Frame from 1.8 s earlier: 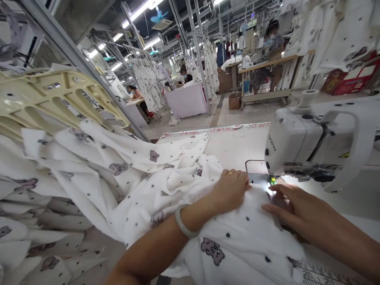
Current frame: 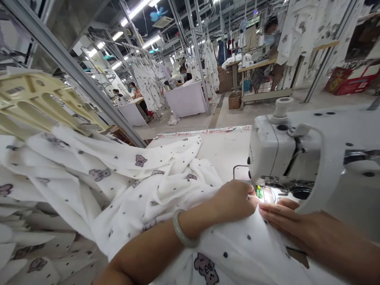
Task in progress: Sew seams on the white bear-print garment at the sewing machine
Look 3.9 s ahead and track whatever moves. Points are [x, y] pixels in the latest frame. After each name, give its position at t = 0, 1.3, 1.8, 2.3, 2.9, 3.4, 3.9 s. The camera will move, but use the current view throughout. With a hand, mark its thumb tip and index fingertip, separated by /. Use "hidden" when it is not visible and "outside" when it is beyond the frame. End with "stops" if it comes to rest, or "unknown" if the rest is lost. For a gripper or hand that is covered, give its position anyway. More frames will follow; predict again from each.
white bear-print garment: [166, 198] [166, 189] [167, 197] [167, 201] [168, 203] [167, 204] [166, 198]
left hand: [255, 200]/[252, 206] [251, 191]/[247, 191] [225, 218]/[228, 192] [229, 218]/[240, 219] [244, 234]/[255, 224] [244, 241]/[263, 233] [253, 217]/[263, 204]

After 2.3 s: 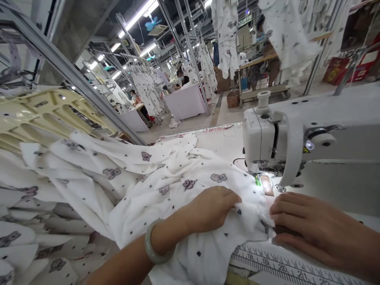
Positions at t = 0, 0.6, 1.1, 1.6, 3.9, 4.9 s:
left hand: [230, 205]/[240, 205] [245, 218]/[255, 210] [245, 225]/[262, 217] [252, 203]/[261, 191] [259, 212]/[259, 204] [254, 203]/[258, 206]
right hand: [276, 237]/[271, 232] outside/[257, 261] [290, 265]/[288, 260] [280, 211]/[269, 199] [281, 230]/[260, 218] [267, 216]/[261, 208]

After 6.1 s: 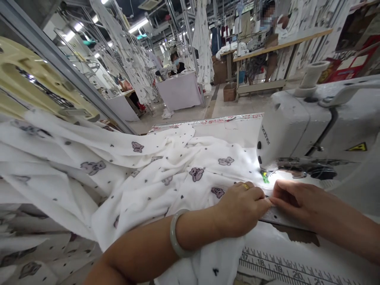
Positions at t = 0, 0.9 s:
left hand: [261, 203]/[262, 205] [257, 189]/[266, 187]
right hand: [269, 196]/[282, 205] [289, 195]/[277, 192]

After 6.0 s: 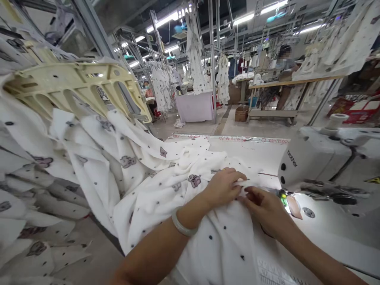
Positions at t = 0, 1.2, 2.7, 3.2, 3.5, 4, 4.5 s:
white bear-print garment: [178, 194] [176, 194] [196, 198] [208, 195] [201, 196] [196, 191] [195, 190]
left hand: [237, 186]/[246, 182] [233, 189]/[239, 185] [227, 282]/[230, 265] outside/[226, 257] [235, 271]/[214, 245] [262, 211]/[276, 209] [288, 234]/[280, 224]
right hand: [237, 195]/[241, 201] [258, 200]/[251, 199] outside [244, 281]/[224, 278] [256, 275]/[268, 284] [294, 244]/[289, 243] [288, 246]/[282, 244]

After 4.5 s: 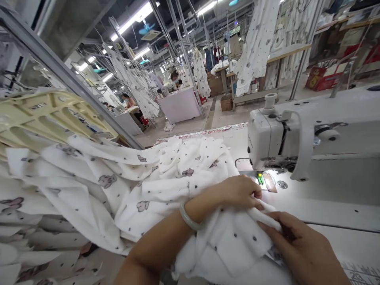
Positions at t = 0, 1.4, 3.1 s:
left hand: [265, 210]/[257, 203] [278, 233]/[275, 221] [271, 219]/[274, 207]
right hand: [262, 222]/[261, 221] [263, 219]/[276, 220] [279, 212]/[277, 212]

